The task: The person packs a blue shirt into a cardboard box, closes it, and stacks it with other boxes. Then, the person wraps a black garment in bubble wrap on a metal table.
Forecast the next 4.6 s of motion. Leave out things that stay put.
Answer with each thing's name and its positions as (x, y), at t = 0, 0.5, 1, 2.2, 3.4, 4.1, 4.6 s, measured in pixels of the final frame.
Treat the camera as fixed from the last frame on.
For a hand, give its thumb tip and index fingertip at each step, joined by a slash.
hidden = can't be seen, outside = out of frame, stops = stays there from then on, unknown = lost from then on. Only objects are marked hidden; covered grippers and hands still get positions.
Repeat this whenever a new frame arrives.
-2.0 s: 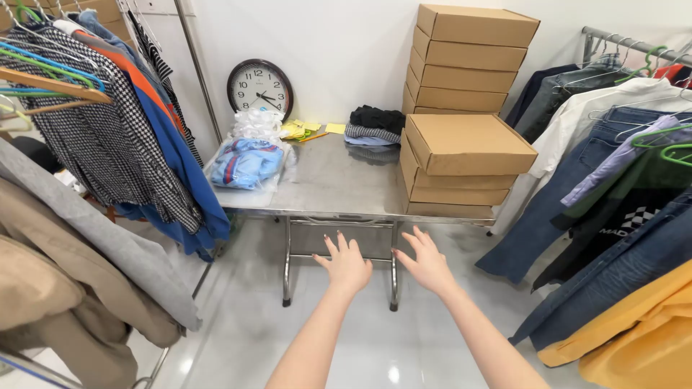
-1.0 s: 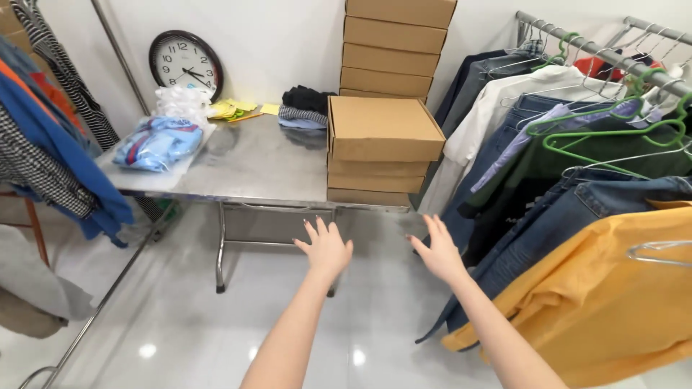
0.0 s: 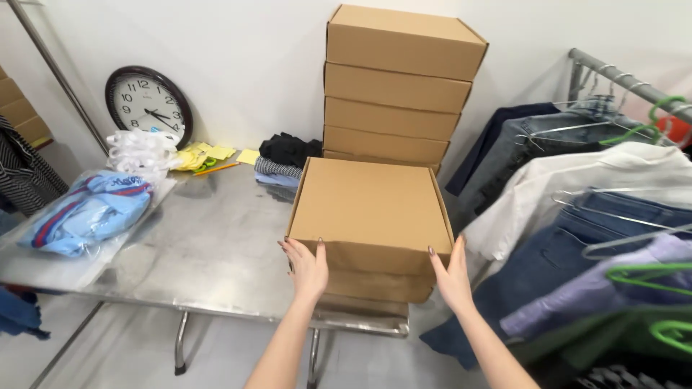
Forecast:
brown cardboard mailer box: (403, 41) (403, 41) (403, 41) (407, 31) (386, 215) outside outside
left hand: (319, 240)/(290, 241) (314, 179)/(291, 173) (342, 58)/(317, 59) (335, 4)/(340, 9) (223, 255)/(222, 203) outside unknown
right hand: (431, 248)/(461, 237) (438, 197)/(462, 189) (472, 76)/(494, 78) (480, 28)/(477, 17) (521, 298)/(529, 258) outside unknown

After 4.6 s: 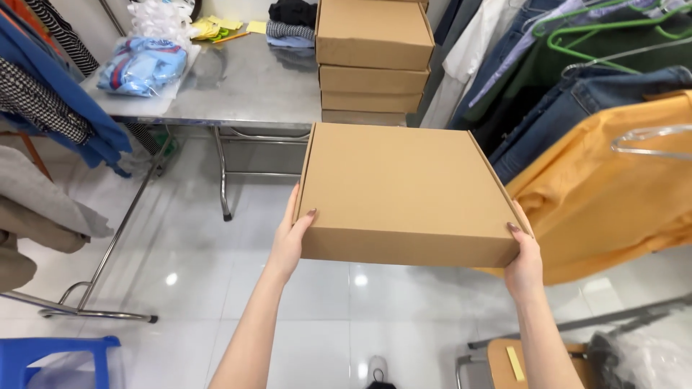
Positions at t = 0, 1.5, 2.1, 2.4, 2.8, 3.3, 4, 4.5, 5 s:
brown cardboard mailer box: (404, 189) outside outside outside outside outside outside (63, 205) (175, 100)
left hand: (317, 210)/(301, 182) outside outside outside outside outside outside outside (108, 123)/(113, 110)
right hand: (511, 221)/(509, 208) outside outside outside/(449, 371) outside/(320, 365) outside/(255, 366) (158, 347)/(196, 294) (180, 242)/(207, 213) (251, 120)/(265, 108)

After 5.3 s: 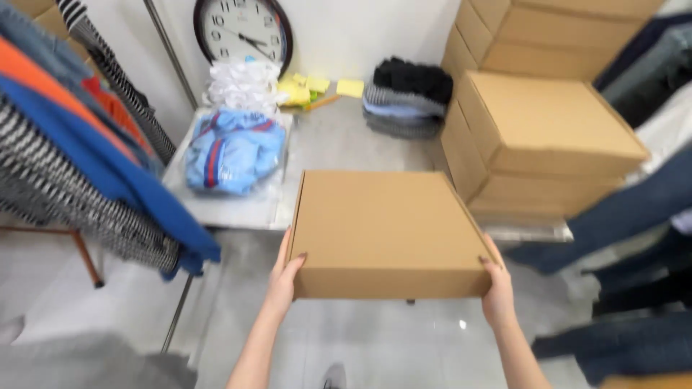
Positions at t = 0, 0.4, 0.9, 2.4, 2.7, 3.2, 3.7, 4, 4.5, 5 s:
brown cardboard mailer box: (387, 229) (381, 169) (376, 141) (374, 150) (374, 119) stops
left hand: (302, 258)/(291, 231) (312, 164)/(306, 148) (326, 132)/(317, 130) (318, 136)/(308, 159) (322, 62)/(306, 89) (316, 50)/(299, 32) (315, 32)/(306, 21) (330, 41)/(316, 31) (303, 79)/(296, 79) (214, 134)/(199, 135)
right hand: (486, 261)/(486, 235) (448, 171)/(450, 155) (424, 128)/(434, 128) (418, 135)/(420, 155) (454, 81)/(447, 113) (432, 70)/(441, 62) (432, 42)/(437, 47) (412, 37)/(436, 27) (389, 60)/(406, 48) (275, 126)/(290, 119)

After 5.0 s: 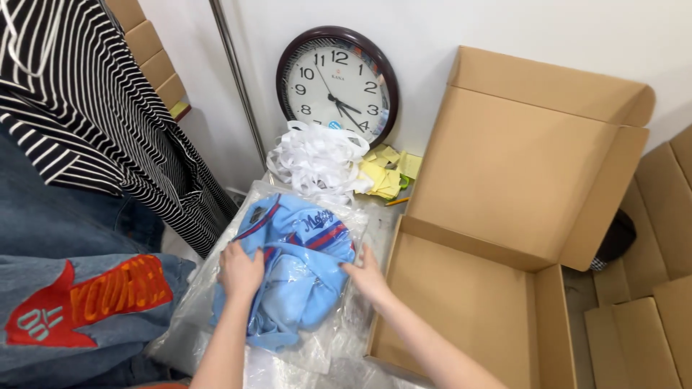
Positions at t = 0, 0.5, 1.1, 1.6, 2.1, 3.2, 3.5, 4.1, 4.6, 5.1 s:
blue shirt in clear plastic bag: (290, 268) (284, 259) (284, 256) (297, 248) (486, 261) (506, 304) (497, 305) (494, 306) (485, 313) (478, 325)
left hand: (259, 251)/(240, 244) (253, 242)/(228, 246) (258, 240)/(245, 245) (264, 232)/(250, 235) (424, 240)/(407, 240) (454, 242)/(460, 216) (449, 233)/(451, 233) (449, 233)/(446, 235) (445, 243)/(439, 243) (437, 252)/(426, 249)
right hand: (341, 266)/(364, 245) (324, 255)/(346, 258) (318, 259)/(334, 257) (336, 251)/(345, 250) (533, 263)/(537, 272) (527, 275)/(543, 249) (530, 263)/(529, 267) (526, 259)/(525, 264) (515, 267)/(518, 269) (506, 278)/(519, 273)

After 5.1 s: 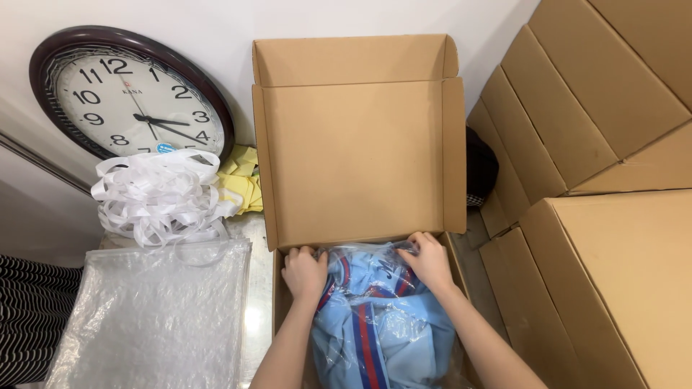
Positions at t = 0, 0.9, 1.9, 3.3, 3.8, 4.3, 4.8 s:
brown cardboard mailer box: (369, 256) (369, 256) (369, 248) (364, 313) (365, 295) (366, 291) (380, 295)
blue shirt in clear plastic bag: (381, 320) (379, 325) (375, 307) hidden hidden hidden hidden
left hand: (324, 257)/(313, 257) (358, 287)/(339, 256) (269, 188)/(269, 198) outside/(247, 357) outside/(280, 354) outside/(270, 338) (206, 293)/(230, 254)
right hand: (398, 254)/(408, 245) (380, 283)/(394, 247) (462, 171)/(460, 189) (500, 350)/(496, 322) (475, 373)/(464, 328) (483, 349)/(484, 312) (552, 261)/(511, 233)

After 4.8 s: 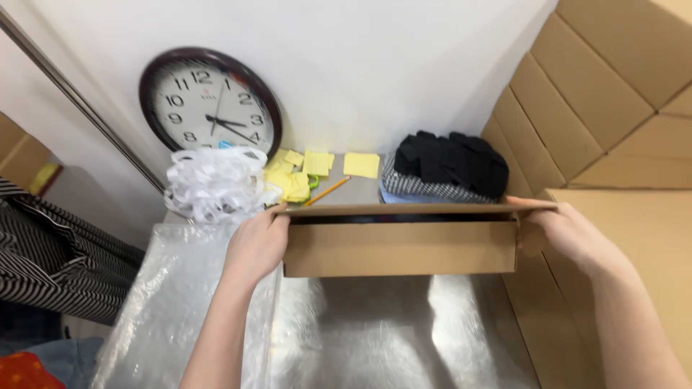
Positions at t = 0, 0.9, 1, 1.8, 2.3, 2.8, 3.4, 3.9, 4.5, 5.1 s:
brown cardboard mailer box: (400, 238) (400, 196) (401, 197) (383, 264) (380, 261) (381, 265) (385, 273) (378, 301) (392, 381) outside
left hand: (277, 218)/(288, 204) (305, 173)/(288, 154) (305, 166)/(288, 154) (309, 304)/(280, 279) (366, 278)/(358, 253) (314, 282)/(290, 262) (310, 300)/(303, 287) (287, 333)/(284, 301) outside outside
right hand: (535, 215)/(505, 201) (526, 172)/(497, 153) (518, 163)/(498, 151) (468, 297)/(491, 267) (371, 277)/(376, 252) (428, 272)/(454, 251) (459, 297)/(458, 287) (471, 335)/(466, 310) outside outside

